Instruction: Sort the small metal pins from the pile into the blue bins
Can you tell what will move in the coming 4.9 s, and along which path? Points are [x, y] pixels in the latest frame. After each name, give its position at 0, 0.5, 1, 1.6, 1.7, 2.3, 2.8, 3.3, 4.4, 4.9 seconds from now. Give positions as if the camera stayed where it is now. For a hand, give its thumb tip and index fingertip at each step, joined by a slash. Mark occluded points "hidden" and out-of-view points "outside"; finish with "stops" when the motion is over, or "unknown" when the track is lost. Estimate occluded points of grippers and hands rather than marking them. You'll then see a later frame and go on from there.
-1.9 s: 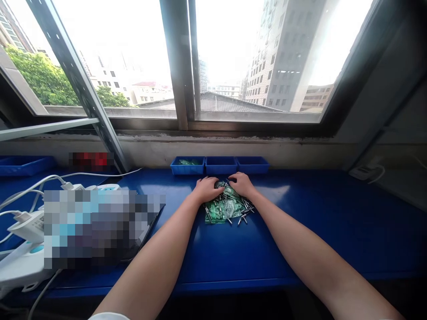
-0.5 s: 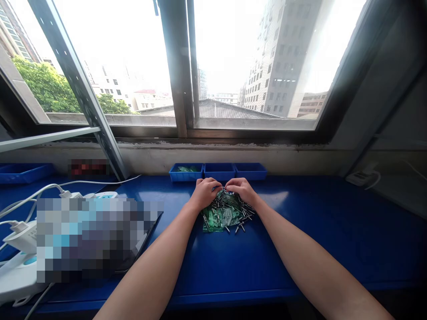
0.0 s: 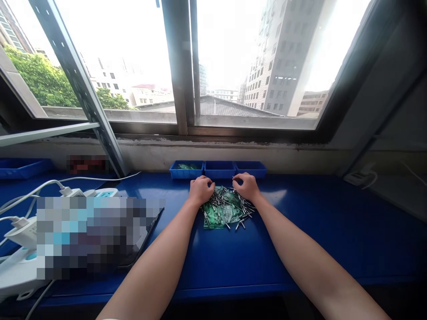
left hand: [214, 182]/[213, 186] [211, 183]/[210, 184] [207, 181]/[209, 180] [212, 183]/[215, 183] [212, 182]/[216, 181] [223, 187]/[225, 183] [220, 184]/[221, 185] [221, 185]/[221, 177] [216, 183]/[210, 176] [218, 184]/[213, 181]
right hand: [235, 182]/[232, 181] [229, 174]/[226, 167] [229, 175]/[229, 169] [229, 187]/[231, 188] [230, 187]/[231, 190] [227, 176]/[231, 190] [228, 176]/[226, 183] [230, 179]/[225, 183] [229, 181]/[233, 168] [230, 180]/[234, 168]

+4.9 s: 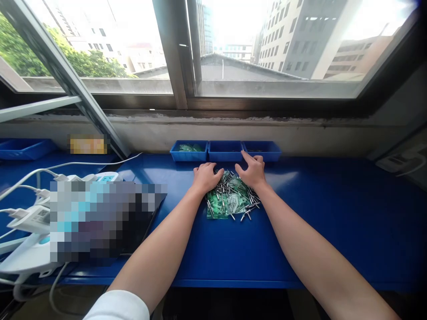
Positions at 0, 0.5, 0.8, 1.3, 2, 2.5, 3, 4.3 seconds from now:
left hand: [223, 169]/[218, 165] [221, 166]/[216, 162] [223, 166]/[220, 152] [223, 167]/[224, 157] [216, 162]/[216, 155] [137, 260]/[114, 239] [141, 257]/[137, 233] [206, 169]/[203, 164]
right hand: [237, 165]/[242, 150] [240, 163]/[242, 151] [240, 171]/[237, 159] [240, 167]/[237, 163] [244, 168]/[242, 159] [246, 168]/[244, 162] stops

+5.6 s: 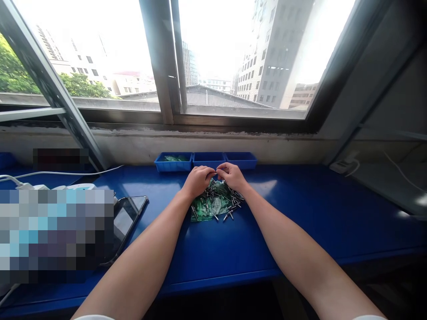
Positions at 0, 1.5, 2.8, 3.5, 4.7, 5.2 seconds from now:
left hand: [214, 173]/[216, 173] [204, 175]/[205, 175] [203, 176]/[202, 175] [207, 179]/[208, 178] [208, 178]/[209, 178] [212, 175]/[214, 175]
right hand: [217, 170]/[217, 171] [227, 168]/[224, 168] [235, 164]/[239, 154] [219, 178]/[214, 172] [219, 179]/[220, 181] [214, 172]/[214, 173]

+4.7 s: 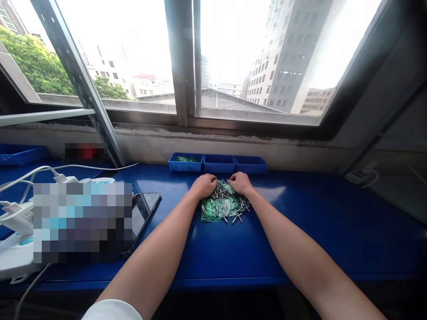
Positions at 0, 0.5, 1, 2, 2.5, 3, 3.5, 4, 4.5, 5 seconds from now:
left hand: [218, 180]/[218, 180] [223, 177]/[224, 177] [219, 175]/[221, 176] [219, 180]/[216, 175] [218, 181]/[218, 179] [221, 177]/[220, 173] [223, 177]/[223, 176] [221, 175]/[221, 166] [224, 175]/[224, 173] [220, 175]/[221, 174]
right hand: [228, 181]/[229, 184] [225, 174]/[224, 175] [229, 172]/[226, 174] [230, 178]/[231, 179] [225, 183]/[225, 183] [227, 179]/[231, 176] [226, 178]/[228, 175] [227, 175]/[229, 170] [228, 175]/[229, 172] [230, 175]/[227, 173]

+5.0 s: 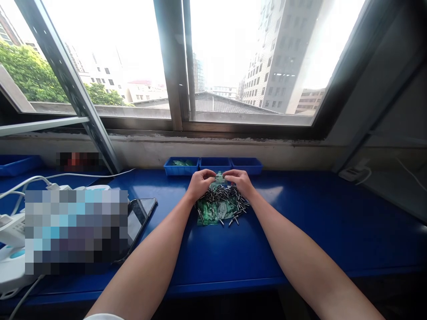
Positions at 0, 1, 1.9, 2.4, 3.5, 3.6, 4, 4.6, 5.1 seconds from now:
small green plastic bag: [220, 178] [186, 164] [184, 164] [184, 164] [184, 164] [184, 164] [184, 164] [184, 164] hidden
small green plastic bag: hidden hidden [214, 188] [214, 188] [214, 186] [214, 184] [219, 177] [208, 168] [189, 162]
left hand: [215, 178]/[216, 176] [196, 169]/[186, 156] [211, 180]/[213, 180] [209, 183]/[209, 179] [211, 181]/[211, 181] [213, 180]/[212, 178] [219, 177]/[216, 168] [209, 172]/[206, 168] [189, 164]/[179, 155]
right hand: [225, 177]/[222, 176] [228, 178]/[225, 175] [220, 188]/[221, 185] [222, 184]/[221, 186] [220, 184]/[220, 184] [220, 183]/[220, 182] [221, 178]/[220, 177] [224, 174]/[225, 173] [226, 176]/[226, 175]

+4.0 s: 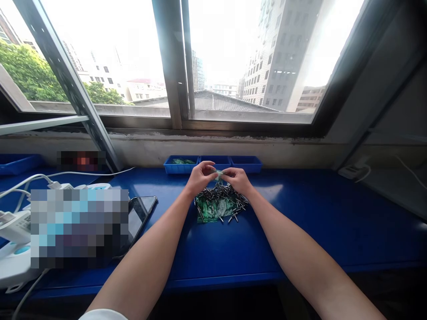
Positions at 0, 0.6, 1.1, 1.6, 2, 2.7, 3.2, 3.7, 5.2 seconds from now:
small green plastic bag: [219, 175] [208, 166] [189, 160] stops
small metal pin: hidden hidden hidden hidden hidden [220, 184] [222, 174] [219, 174] [236, 163]
left hand: [219, 175]/[216, 166] [209, 170]/[205, 166] [189, 162]/[179, 153] [201, 180]/[201, 179] [206, 180]/[207, 182] [210, 180]/[214, 177] [221, 182]/[221, 179] [220, 178]/[222, 170] [206, 173]/[207, 169]
right hand: [221, 176]/[220, 175] [224, 172]/[224, 171] [225, 174]/[225, 173] [227, 180]/[228, 181] [225, 182]/[224, 184] [220, 185]/[221, 183] [224, 173]/[227, 174] [220, 176]/[221, 175] [239, 168]/[238, 163]

